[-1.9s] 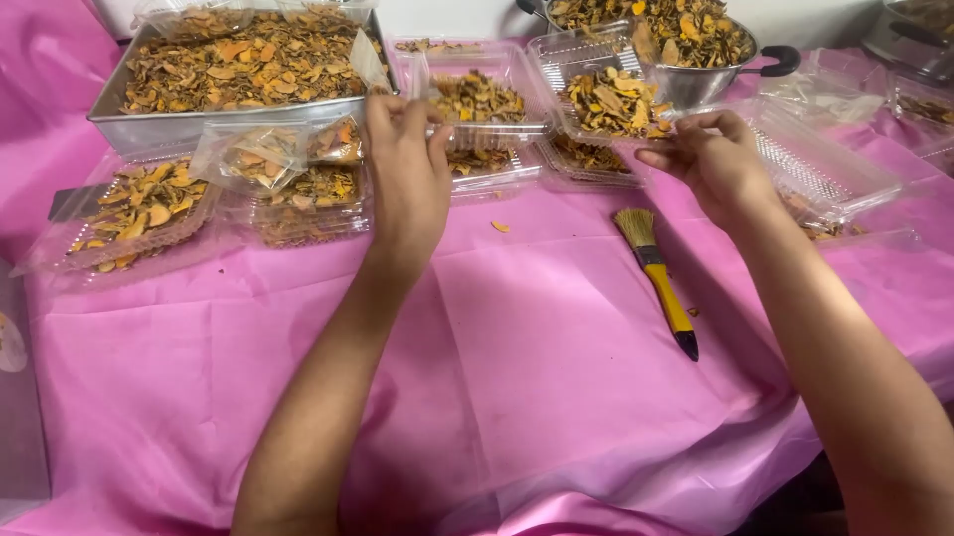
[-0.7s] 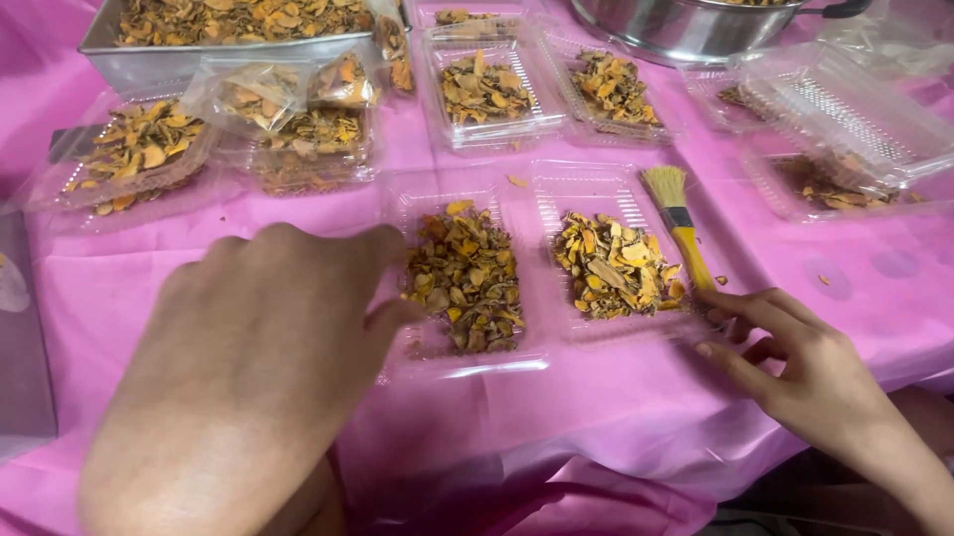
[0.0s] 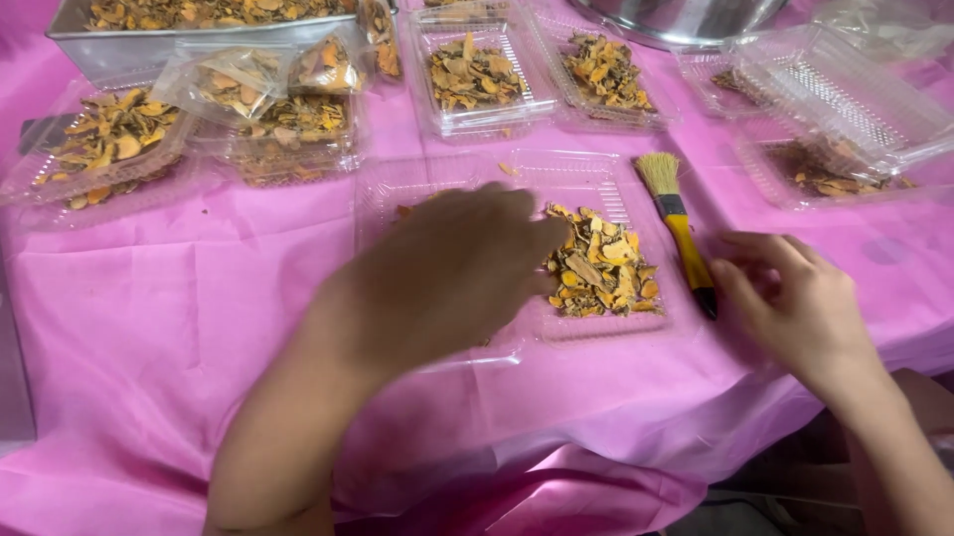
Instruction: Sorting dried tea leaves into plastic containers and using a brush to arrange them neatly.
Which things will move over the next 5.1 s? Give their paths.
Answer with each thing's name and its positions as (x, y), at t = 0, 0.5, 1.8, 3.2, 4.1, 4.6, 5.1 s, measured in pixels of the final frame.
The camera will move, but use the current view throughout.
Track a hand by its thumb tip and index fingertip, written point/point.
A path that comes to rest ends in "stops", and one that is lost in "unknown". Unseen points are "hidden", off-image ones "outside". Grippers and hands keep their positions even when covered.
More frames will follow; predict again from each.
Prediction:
yellow-handled brush: (678, 231) (694, 247) (633, 254) (680, 165) (667, 187) (697, 170) (713, 148)
left hand: (539, 285)/(521, 272) (560, 313)/(584, 259) (518, 272)/(542, 283) (546, 276)/(541, 300) (546, 277)/(552, 294) (555, 216)/(570, 228) (578, 173)/(592, 179)
right hand: (722, 274)/(725, 243) (723, 296)/(719, 246) (666, 292)/(656, 268) (767, 77)/(719, 107) (750, 115)/(701, 132) (802, 115)/(730, 113) (784, 117)/(758, 108)

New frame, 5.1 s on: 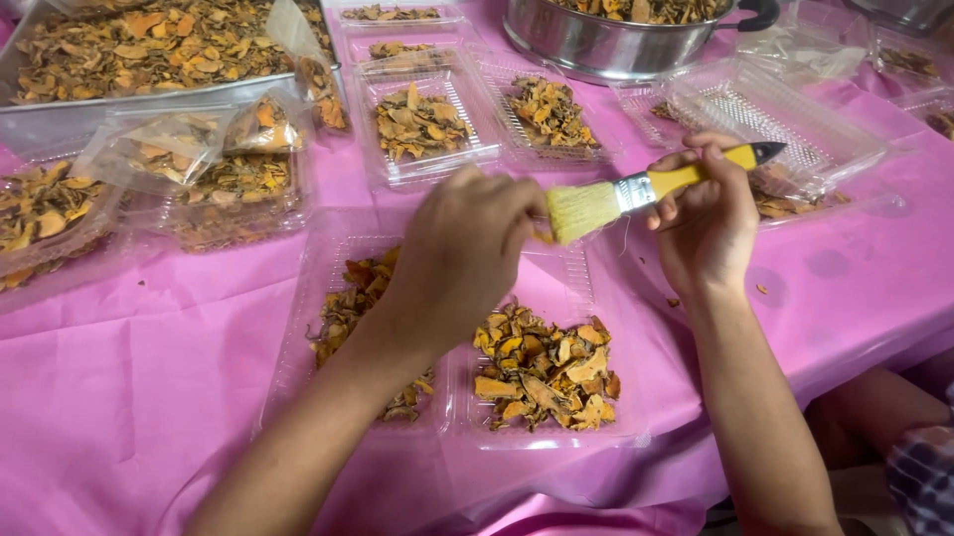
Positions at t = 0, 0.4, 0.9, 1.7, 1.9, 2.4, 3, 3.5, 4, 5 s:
yellow-handled brush: (656, 185) (622, 188) (620, 210) (635, 199) (641, 196) (672, 181) (630, 249) (633, 227) (637, 230) (626, 219)
dried orange piece: (543, 237) (502, 158) (512, 168) (518, 172) (522, 175) (533, 268) hidden hidden hidden hidden
left hand: (524, 223)/(539, 228) (494, 189)/(500, 176) (493, 190)/(507, 178) (507, 191)/(511, 160) (515, 190)/(529, 169) (514, 221)/(529, 205) (477, 323)/(504, 337) (494, 291)/(495, 327) (458, 251)/(491, 260) (455, 263)/(478, 277)
right hand: (719, 152)/(695, 143) (678, 180)/(645, 182) (675, 189)/(643, 200) (687, 177)/(654, 188) (690, 175)/(655, 184) (728, 164)/(696, 176) (661, 209)/(641, 234) (672, 194)/(653, 216) (677, 194)/(655, 218) (668, 177)/(637, 202)

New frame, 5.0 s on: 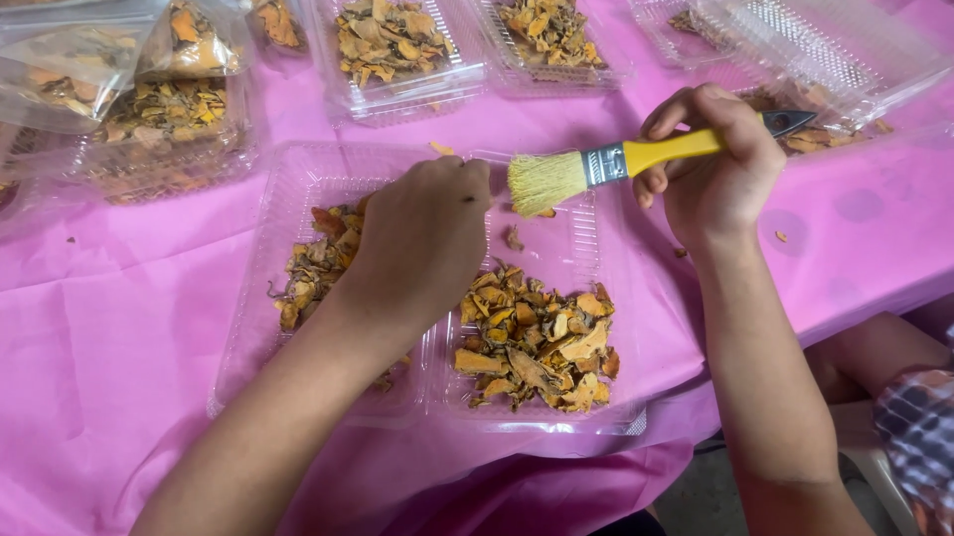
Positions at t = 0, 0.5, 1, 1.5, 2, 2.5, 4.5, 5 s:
yellow-handled brush: (641, 156) (653, 152) (639, 178) (652, 147) (667, 113) (647, 127) (710, 100) (683, 93)
dried orange piece: hidden hidden hidden (526, 179) (507, 130) (514, 136) (521, 197) (521, 197)
left hand: (436, 212)/(464, 228) (376, 97)/(463, 117) (452, 277)/(478, 320) (523, 179)/(519, 190) (506, 121)/(517, 125) (505, 130)/(517, 130) outside (598, 379)/(597, 317)
right hand: (697, 100)/(656, 135) (712, 102)/(665, 136) (679, 123)/(650, 159) (698, 101)/(671, 135) (738, 76)/(695, 97) (716, 80)/(664, 112) (715, 93)/(698, 95) (711, 82)/(690, 98)

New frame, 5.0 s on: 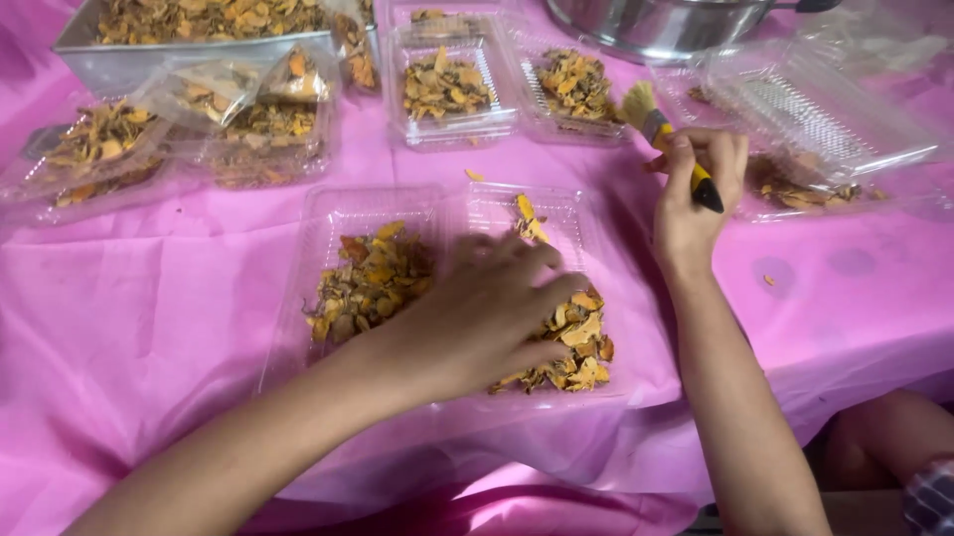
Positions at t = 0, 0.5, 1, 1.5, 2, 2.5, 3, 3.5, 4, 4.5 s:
yellow-handled brush: (666, 143) (676, 145) (618, 176) (621, 181) (642, 176) (675, 178) (670, 175) (667, 169) (655, 169) (662, 195)
long dried orange piece: hidden (550, 226) (519, 165) (530, 158) (541, 180) hidden hidden hidden hidden hidden
dried orange piece: hidden hidden hidden hidden hidden hidden hidden (552, 184) (565, 166) (553, 165)
left hand: (568, 359)/(573, 309) (530, 240)/(531, 254) (501, 198)/(508, 204) (511, 184)/(517, 190) (520, 202)/(524, 209) (507, 204)/(508, 208) (577, 328)/(581, 305) (550, 186)/(558, 189) (553, 166)/(553, 161) (546, 175)/(547, 176)
right hand: (688, 135)/(673, 147) (685, 150)/(681, 142) (671, 162)/(643, 166) (671, 161)/(638, 169) (695, 161)/(661, 164) (731, 163)/(698, 176) (732, 163)/(694, 171) (728, 164)/(686, 168) (720, 163)/(675, 163) (722, 173)/(679, 186)

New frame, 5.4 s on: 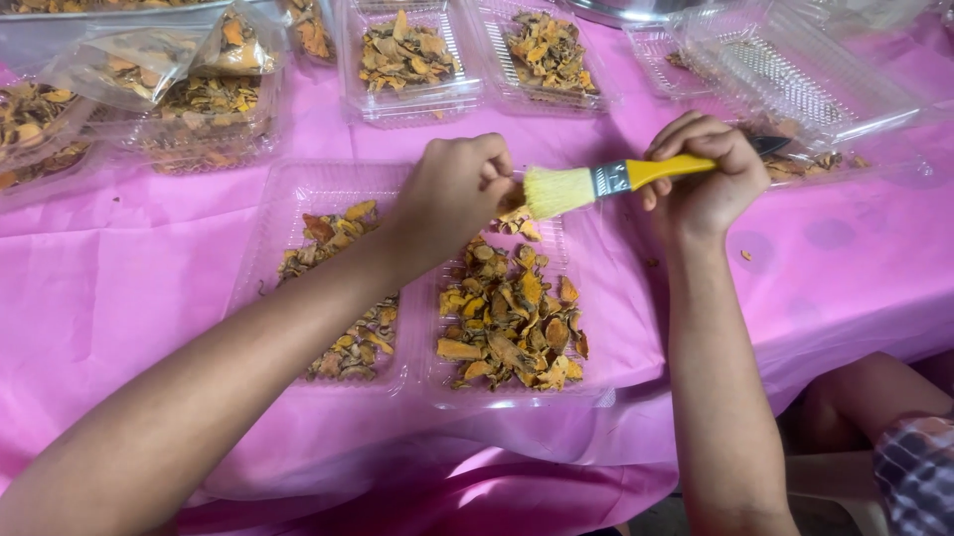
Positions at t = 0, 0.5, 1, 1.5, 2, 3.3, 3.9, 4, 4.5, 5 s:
yellow-handled brush: (641, 173) (603, 193) (606, 190) (608, 190) (646, 169) (637, 176) (588, 150) (587, 174) (610, 165) (604, 148)
dried orange piece: hidden hidden hidden hidden hidden (458, 232) (470, 180) (471, 186) (484, 188) (464, 142)
left hand: (501, 187)/(507, 190) (507, 273)/(494, 290) (554, 290)/(546, 299) (583, 296)/(515, 318) (513, 309)/(520, 284) (423, 212)/(450, 223) (459, 172)/(477, 183) (465, 174)/(480, 182) (485, 177)/(481, 177) (456, 151)/(460, 122)
right hand: (705, 140)/(678, 157) (646, 181)/(612, 175) (644, 177)/(612, 172) (654, 174)/(618, 178) (704, 151)/(676, 164) (693, 151)/(663, 166) (639, 135)/(610, 144) (644, 138)/(607, 149) (657, 134)/(629, 151) (660, 121)/(621, 125)

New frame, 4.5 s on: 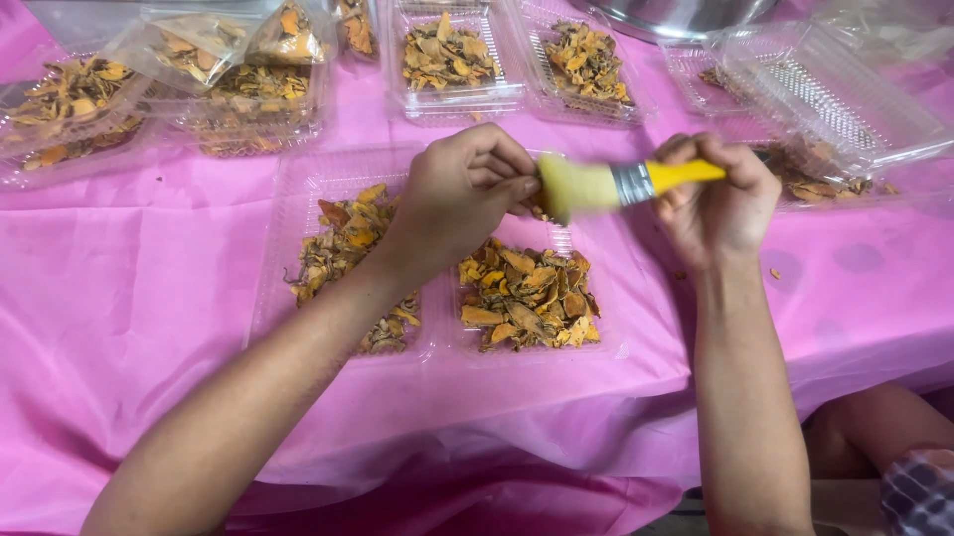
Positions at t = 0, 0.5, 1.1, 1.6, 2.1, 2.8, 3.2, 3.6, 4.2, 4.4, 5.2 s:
yellow-handled brush: (657, 177) (647, 160) (641, 163) (677, 145) (677, 152) (673, 167) (665, 155) (651, 201) (653, 150) (662, 184) (702, 124)
dried orange piece: (537, 191) (520, 145) (537, 167) hidden hidden (498, 187) hidden hidden hidden hidden hidden
left hand: (536, 181)/(533, 180) (510, 153)/(516, 126) (526, 175)/(530, 176) (491, 176)/(514, 181) (505, 208)/(512, 220) (512, 263)/(510, 278) (521, 181)/(510, 181) (525, 172)/(517, 166) (527, 180)/(521, 165) (532, 181)/(523, 161) (509, 160)/(531, 172)
right hand: (706, 150)/(679, 165) (705, 137)/(666, 139) (698, 150)/(678, 147) (726, 130)/(699, 135) (728, 134)/(700, 139) (724, 142)/(691, 150) (711, 151)/(687, 156) (712, 163)/(688, 181) (711, 142)/(682, 152) (719, 155)/(687, 168) (760, 123)/(722, 126)

